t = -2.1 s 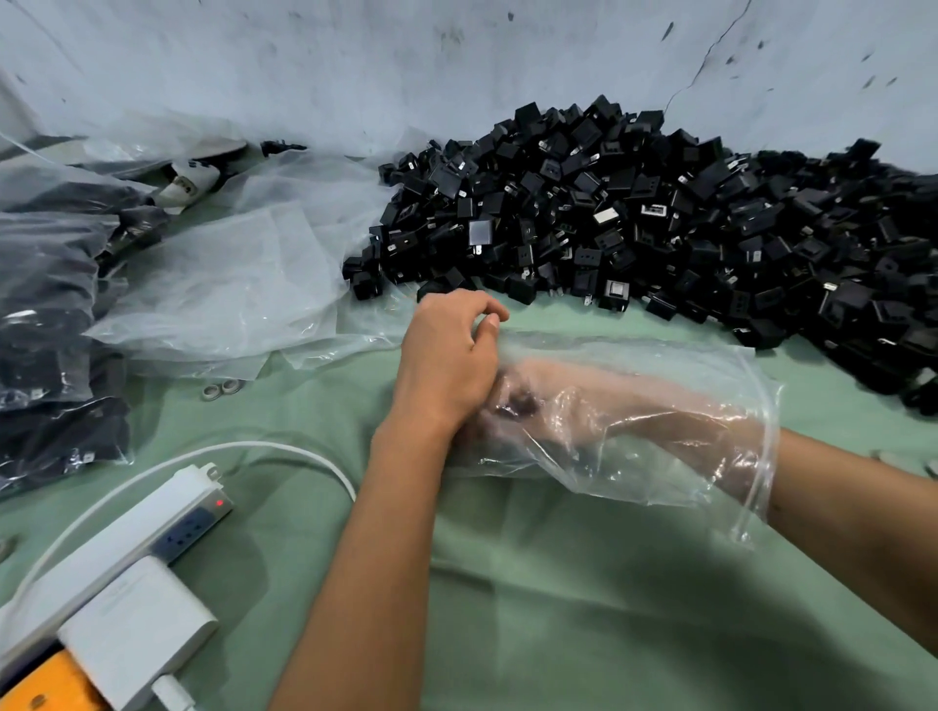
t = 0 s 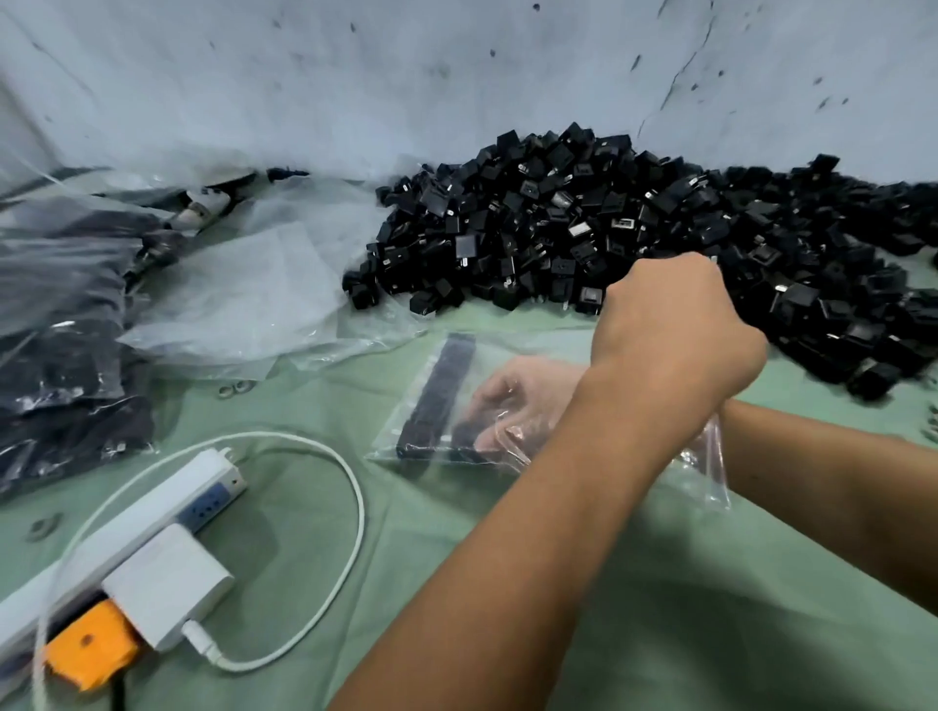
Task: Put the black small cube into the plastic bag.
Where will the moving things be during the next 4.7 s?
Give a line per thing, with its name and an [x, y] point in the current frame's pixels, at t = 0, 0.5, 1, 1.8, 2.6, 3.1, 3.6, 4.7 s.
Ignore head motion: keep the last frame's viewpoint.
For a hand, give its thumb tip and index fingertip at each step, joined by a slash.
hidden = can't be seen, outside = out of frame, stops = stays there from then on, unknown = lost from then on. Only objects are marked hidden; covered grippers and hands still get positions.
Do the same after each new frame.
clear plastic zip bag: hidden hidden [544, 412] [538, 422] [550, 407] [580, 427] [578, 426] [565, 418]
small black charger cube: hidden hidden hidden [727, 370] [604, 382] [523, 389] [464, 418] [473, 434]

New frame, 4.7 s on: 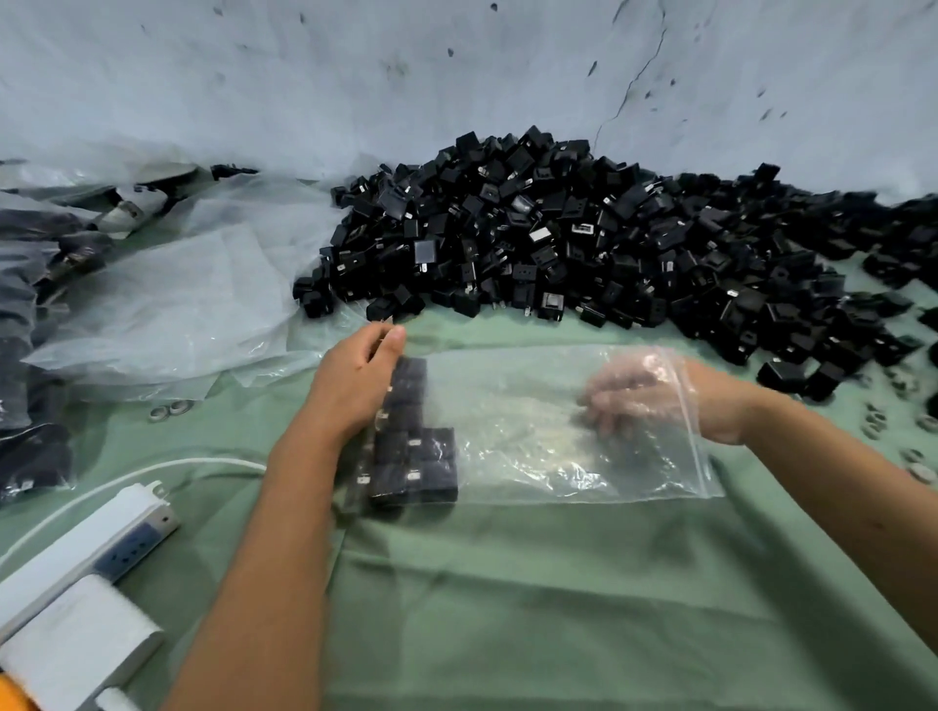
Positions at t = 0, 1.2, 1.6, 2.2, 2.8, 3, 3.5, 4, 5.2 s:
clear plastic zip bag: [535, 428] [521, 440] [529, 435] [556, 430] [546, 430] [545, 431] [548, 430] [550, 435] [553, 437]
small black charger cube: [781, 377] [686, 402] [591, 404] [461, 407] [447, 412] [444, 413] [445, 412] [446, 413] [441, 419]
left hand: [396, 327]/[411, 342] [649, 362]/[644, 385] [685, 338]/[685, 354] [426, 287]/[432, 323] [398, 347]/[407, 344] [403, 347]/[411, 346] [369, 329]/[375, 356] [375, 391]/[364, 406] [396, 361]/[384, 377]
right hand: [596, 404]/[585, 409] [671, 436]/[667, 406] unknown

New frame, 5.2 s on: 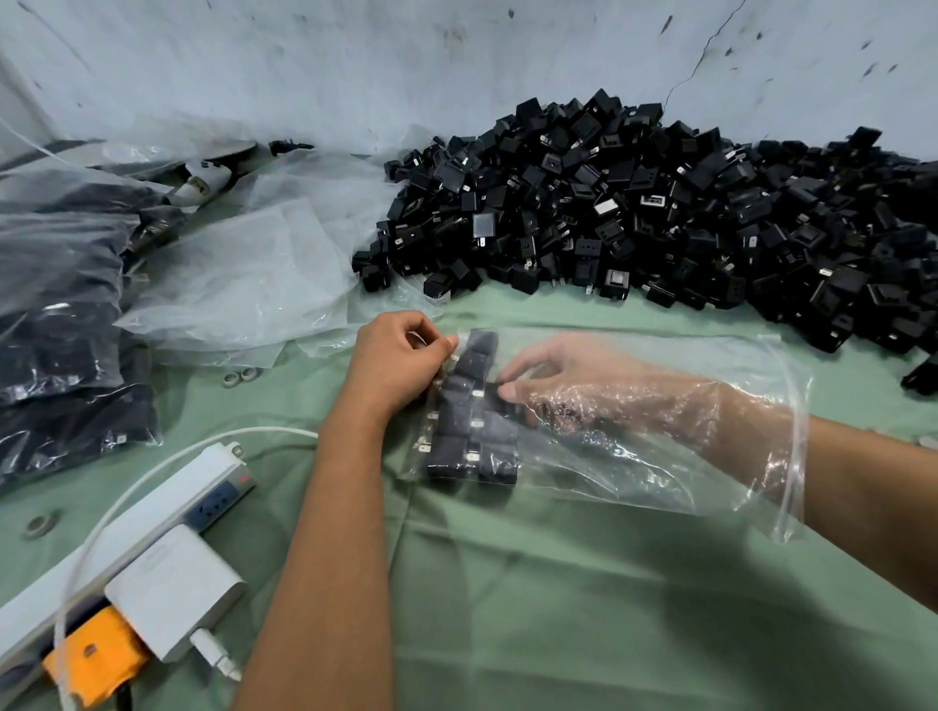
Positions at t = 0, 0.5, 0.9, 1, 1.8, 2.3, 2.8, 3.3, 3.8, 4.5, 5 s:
clear plastic zip bag: [616, 421] [614, 427] [600, 428] [586, 427] [578, 433] [572, 425] [595, 415] [600, 416] stops
small black charger cube: hidden hidden hidden hidden [802, 404] [704, 411] [613, 418] [552, 369] [522, 365] [510, 371] [506, 371]
left hand: [454, 337]/[441, 353] [550, 347]/[518, 308] [550, 357]/[517, 311] [553, 357]/[516, 312] [739, 361]/[723, 370] [707, 347]/[715, 341] [687, 283]/[683, 306] [484, 337]/[510, 330] [455, 331]/[476, 318] stops
right hand: [502, 388]/[497, 387] [556, 391]/[542, 387] [733, 410]/[723, 419] [793, 367]/[774, 374] [759, 350]/[776, 392] [685, 445]/[671, 445] [595, 424]/[602, 413] [575, 382]/[542, 357] [576, 389]/[523, 345] [565, 385]/[510, 342] [566, 377]/[521, 335]

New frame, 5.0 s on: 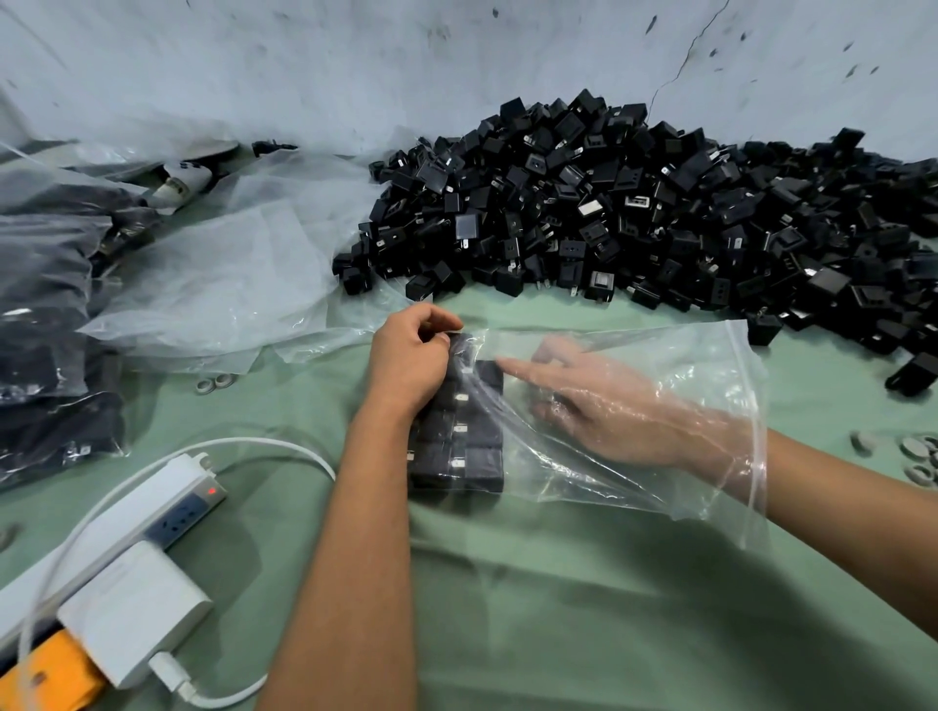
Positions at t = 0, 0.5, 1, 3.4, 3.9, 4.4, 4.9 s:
clear plastic zip bag: [586, 418] [586, 420] [562, 423] [601, 429] [594, 433] stops
small black charger cube: hidden hidden hidden [572, 394] [559, 391] [560, 378] [533, 365]
left hand: [437, 339]/[462, 324] [484, 311]/[477, 307] [552, 362]/[509, 314] [505, 334]/[517, 330] [506, 350]/[516, 348] stops
right hand: [547, 381]/[501, 338] [556, 387]/[513, 350] [765, 393]/[734, 400] [566, 372]/[540, 365] [548, 404]/[548, 384] [570, 402]/[550, 379] [568, 397]/[528, 337]

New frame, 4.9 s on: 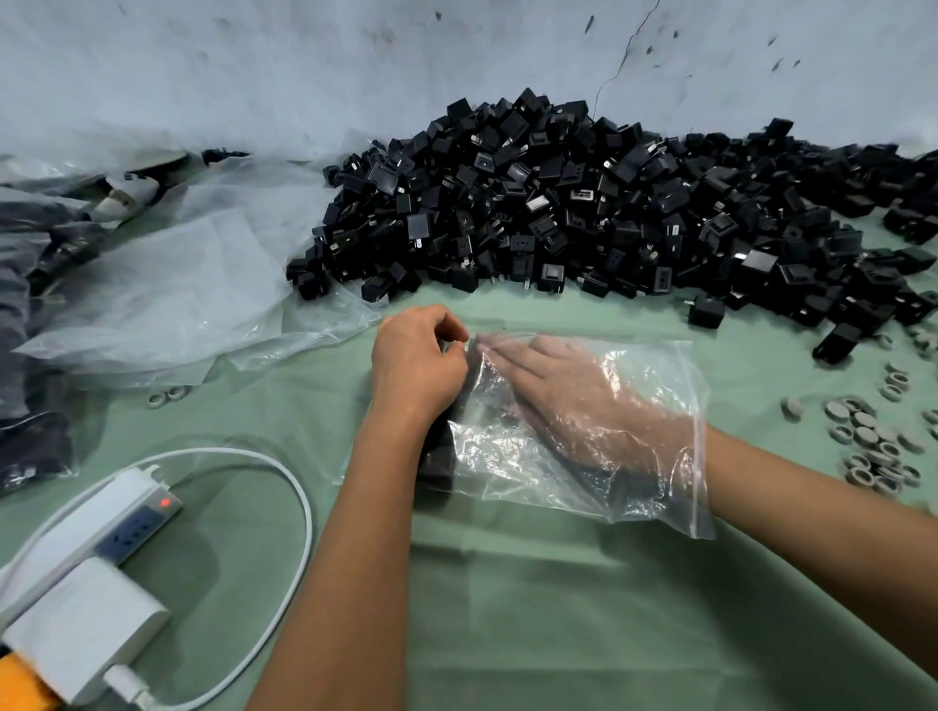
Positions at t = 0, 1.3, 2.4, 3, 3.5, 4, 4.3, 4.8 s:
clear plastic zip bag: [545, 425] [554, 428] [533, 409] [521, 417] [533, 414] [546, 408] [554, 413] [533, 417]
small black charger cube: [706, 312] [706, 312] [686, 400] hidden hidden [496, 470] [480, 469] [489, 474]
left hand: [454, 342]/[465, 337] [466, 337]/[474, 332] [517, 352]/[468, 310] [681, 323]/[657, 346] [712, 322]/[701, 334] [545, 263]/[548, 302] [452, 302]/[453, 333] [476, 334]/[468, 353]
right hand: [519, 386]/[479, 330] [547, 383]/[510, 350] [681, 419]/[666, 389] [638, 438]/[638, 419] unknown

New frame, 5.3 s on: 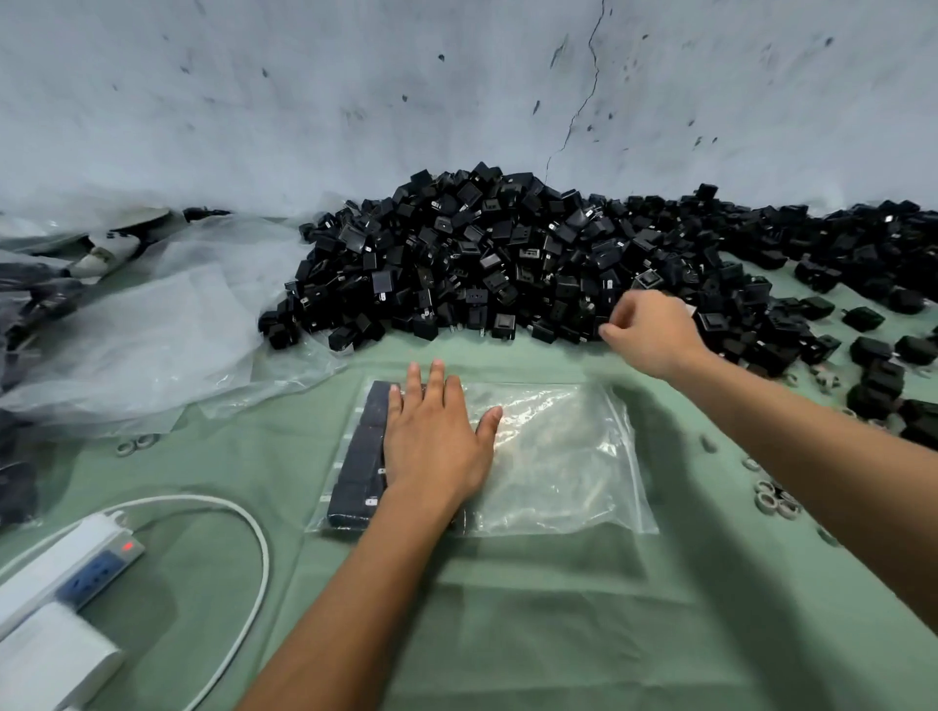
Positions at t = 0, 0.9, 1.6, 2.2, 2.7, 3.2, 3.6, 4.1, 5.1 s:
small black charger cube: hidden [642, 393] [655, 440] [541, 456] [454, 469] [447, 476] stops
small black charger cube: hidden hidden [648, 371] [648, 371] [648, 371] [648, 371] [648, 371] [648, 371] [659, 442]
left hand: [495, 402]/[450, 364] [522, 387]/[468, 361] [601, 397]/[592, 411] [626, 372]/[620, 381] [430, 339]/[430, 378] [397, 348]/[400, 384] [418, 354]/[418, 388] [451, 391]/[440, 406] [666, 427]/[616, 423]
right hand: [606, 328]/[614, 329] [625, 412]/[623, 383] [630, 420]/[618, 429] unknown

